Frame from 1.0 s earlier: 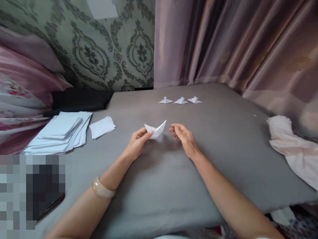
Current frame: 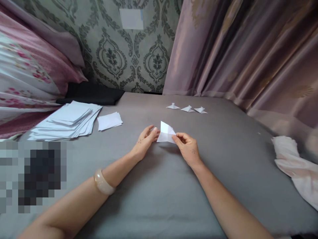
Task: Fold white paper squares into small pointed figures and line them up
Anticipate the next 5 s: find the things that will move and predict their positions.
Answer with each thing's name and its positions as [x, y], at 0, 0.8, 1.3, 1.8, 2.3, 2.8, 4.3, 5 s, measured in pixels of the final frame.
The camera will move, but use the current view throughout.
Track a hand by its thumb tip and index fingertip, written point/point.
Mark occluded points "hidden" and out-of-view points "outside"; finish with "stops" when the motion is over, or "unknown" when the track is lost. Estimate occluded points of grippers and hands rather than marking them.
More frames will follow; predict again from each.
folded white origami paper: [166, 133] [168, 136] [168, 139] [167, 141] [169, 143] [167, 143] [171, 149] [165, 139]
left hand: [158, 128]/[157, 126] [166, 138]/[165, 136] [166, 140]/[165, 139] [166, 138]/[163, 139] [168, 141]/[166, 140] [168, 139]/[165, 139] [173, 150]/[168, 151] [167, 140]/[165, 142]
right hand: [173, 136]/[173, 137] [174, 138]/[171, 135] [174, 138]/[172, 138] [172, 142]/[171, 141] [171, 140]/[174, 137] [169, 143]/[171, 136] [170, 141]/[169, 148] [171, 129]/[168, 134]

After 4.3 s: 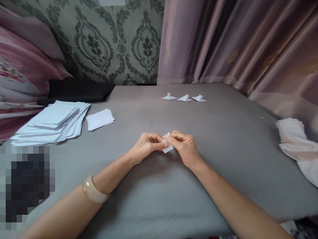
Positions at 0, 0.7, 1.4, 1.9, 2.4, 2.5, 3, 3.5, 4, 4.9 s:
folded white origami paper: [167, 144] [161, 134] [166, 127] [160, 130] [162, 135] stops
left hand: [170, 145]/[165, 147] [163, 135]/[162, 137] [165, 129]/[164, 131] [152, 126]/[154, 124] [156, 134]/[160, 133] [156, 134]/[160, 133] [156, 135]/[160, 132] [154, 133]/[157, 129] [156, 132]/[158, 133] [157, 130]/[158, 133]
right hand: [166, 136]/[166, 144] [167, 123]/[164, 128] [168, 123]/[167, 127] [167, 130]/[160, 130] [174, 132]/[166, 129] [173, 132]/[165, 129] [166, 137]/[164, 133] [166, 132]/[165, 134] [170, 135]/[167, 130] [166, 132]/[167, 134]

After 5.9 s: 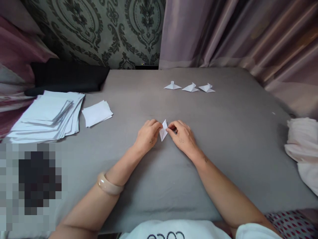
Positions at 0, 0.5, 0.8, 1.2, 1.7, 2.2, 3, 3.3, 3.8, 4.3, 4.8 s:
left hand: [159, 128]/[162, 129] [159, 138]/[162, 133] [155, 138]/[161, 133] [159, 135]/[161, 134] [169, 139]/[164, 133] [159, 126]/[162, 129] [161, 132]/[163, 131] [158, 137]/[164, 133] [160, 135]/[162, 135] stops
right hand: [167, 129]/[168, 129] [169, 135]/[163, 131] [171, 137]/[165, 133] [172, 136]/[167, 134] [175, 131]/[170, 126] [172, 126]/[175, 120] [168, 132]/[167, 127] [172, 137]/[166, 134] [169, 134]/[167, 135] stops

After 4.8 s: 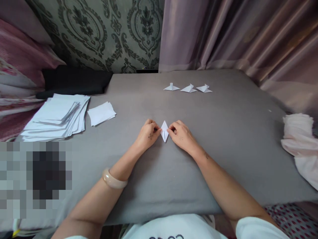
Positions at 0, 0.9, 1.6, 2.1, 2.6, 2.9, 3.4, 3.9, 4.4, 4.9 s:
folded white origami paper: [164, 131] [164, 131] [165, 132] [166, 126] [165, 122] [164, 121] [169, 125] [167, 128] stops
left hand: [160, 130]/[160, 132] [157, 138]/[162, 138] [162, 131]/[161, 129] [164, 128]/[162, 128] [163, 126]/[158, 122] [163, 125]/[157, 119] [168, 132]/[165, 122] [164, 128]/[163, 123] [166, 130]/[164, 127] [166, 129]/[164, 127]
right hand: [169, 129]/[169, 132] [173, 135]/[166, 135] [174, 135]/[166, 135] [170, 129]/[170, 118] [170, 125]/[172, 118] [170, 125]/[172, 123] [171, 123]/[167, 125] [170, 125]/[166, 127] [168, 130]/[166, 129] [167, 129]/[165, 129]

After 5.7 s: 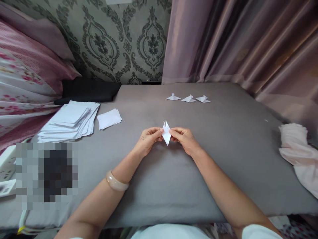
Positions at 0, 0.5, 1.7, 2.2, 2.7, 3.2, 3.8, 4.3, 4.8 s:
folded white origami paper: [166, 133] [165, 133] [168, 140] [167, 137] [165, 135] [165, 138] stops
left hand: [165, 130]/[165, 132] [167, 133]/[166, 131] [171, 137]/[170, 138] [169, 134]/[170, 135] [165, 132]/[165, 131] [162, 136]/[164, 133] [160, 140]/[164, 139] [161, 138]/[162, 139] [162, 136]/[162, 139]
right hand: [169, 131]/[167, 132] [167, 132]/[166, 132] [172, 129]/[172, 133] [169, 131]/[169, 134] [169, 132]/[171, 131] [170, 136]/[167, 136] [171, 140]/[169, 139] [170, 136]/[169, 139] [170, 135]/[170, 138]

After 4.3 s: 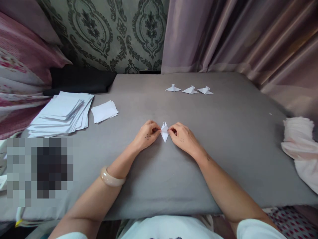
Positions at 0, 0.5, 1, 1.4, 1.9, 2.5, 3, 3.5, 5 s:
folded white origami paper: [165, 132] [165, 131] [165, 132] [166, 132] [166, 132] [165, 129] [165, 129] [166, 129] [167, 122]
left hand: [160, 131]/[161, 133] [161, 130]/[161, 133] [162, 130]/[161, 132] [161, 131]/[163, 130] [162, 136]/[167, 133] [170, 137]/[165, 133] [166, 135]/[163, 134] [166, 129]/[164, 131] [164, 126]/[164, 122]
right hand: [170, 130]/[169, 133] [169, 129]/[169, 132] [169, 129]/[170, 132] [169, 130]/[170, 131] [174, 130]/[171, 131] [173, 133]/[169, 133] [173, 129]/[170, 127] [173, 127]/[171, 124] [168, 124]/[168, 126]

